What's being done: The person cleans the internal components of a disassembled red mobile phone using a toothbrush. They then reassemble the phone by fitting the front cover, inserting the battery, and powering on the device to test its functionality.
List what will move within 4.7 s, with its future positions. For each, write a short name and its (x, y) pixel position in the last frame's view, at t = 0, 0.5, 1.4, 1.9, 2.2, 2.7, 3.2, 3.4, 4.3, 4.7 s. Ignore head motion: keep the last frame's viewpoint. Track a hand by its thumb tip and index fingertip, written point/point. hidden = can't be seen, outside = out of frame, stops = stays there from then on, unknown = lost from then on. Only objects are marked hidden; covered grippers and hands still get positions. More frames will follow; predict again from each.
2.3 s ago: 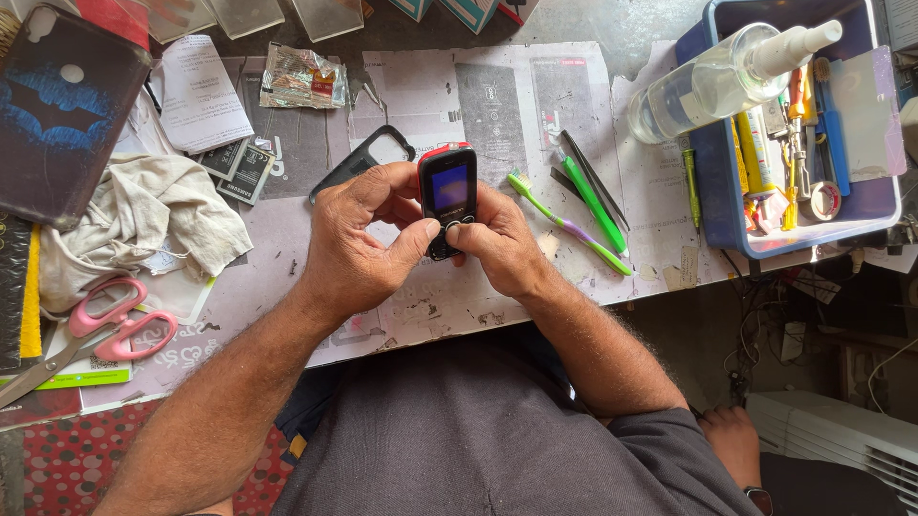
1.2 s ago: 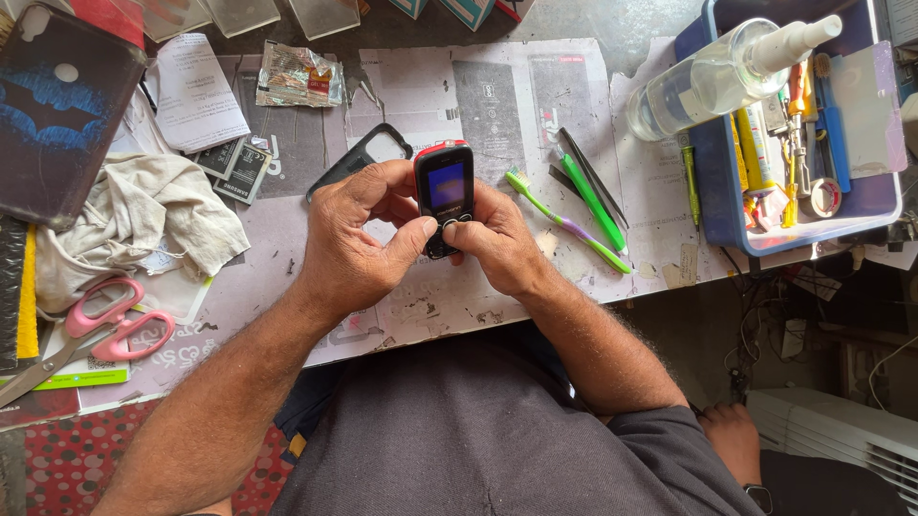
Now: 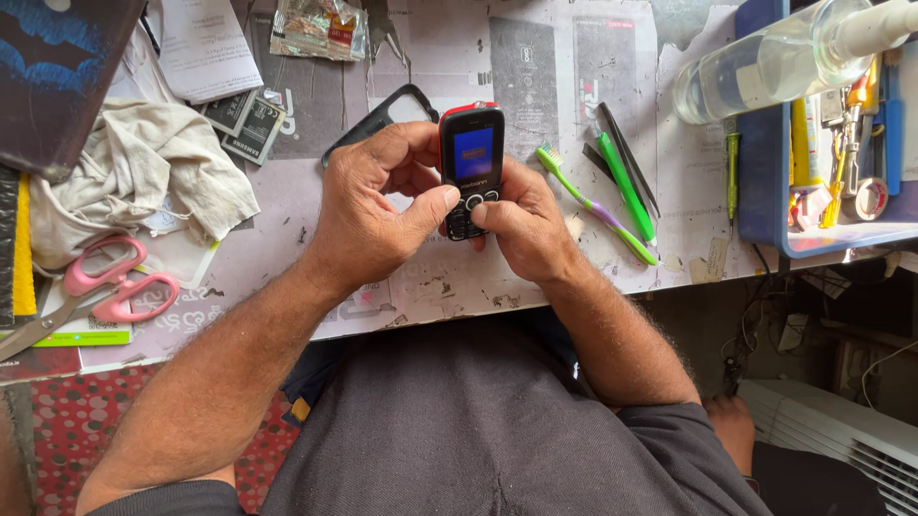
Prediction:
right hand: (479, 212)/(453, 172) (491, 205)/(451, 168) (483, 205)/(455, 151) (486, 201)/(458, 155) (484, 205)/(457, 159) (481, 207)/(458, 169) (482, 208)/(454, 170) (487, 207)/(449, 160) (488, 206)/(451, 164) (487, 202)/(452, 168)

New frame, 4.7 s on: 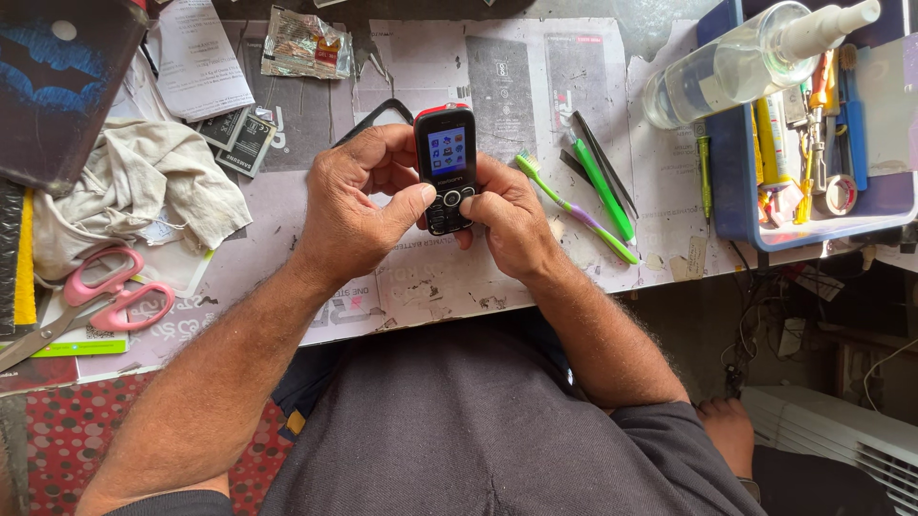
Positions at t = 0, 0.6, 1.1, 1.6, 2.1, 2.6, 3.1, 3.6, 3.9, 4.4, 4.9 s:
right hand: (471, 206)/(436, 175) (461, 216)/(437, 173) (454, 212)/(433, 167) (469, 214)/(430, 167) (465, 213)/(433, 171) (478, 211)/(431, 160) (458, 221)/(430, 165) (462, 221)/(432, 170) (466, 216)/(431, 163) (478, 220)/(427, 160) (478, 216)/(427, 162)

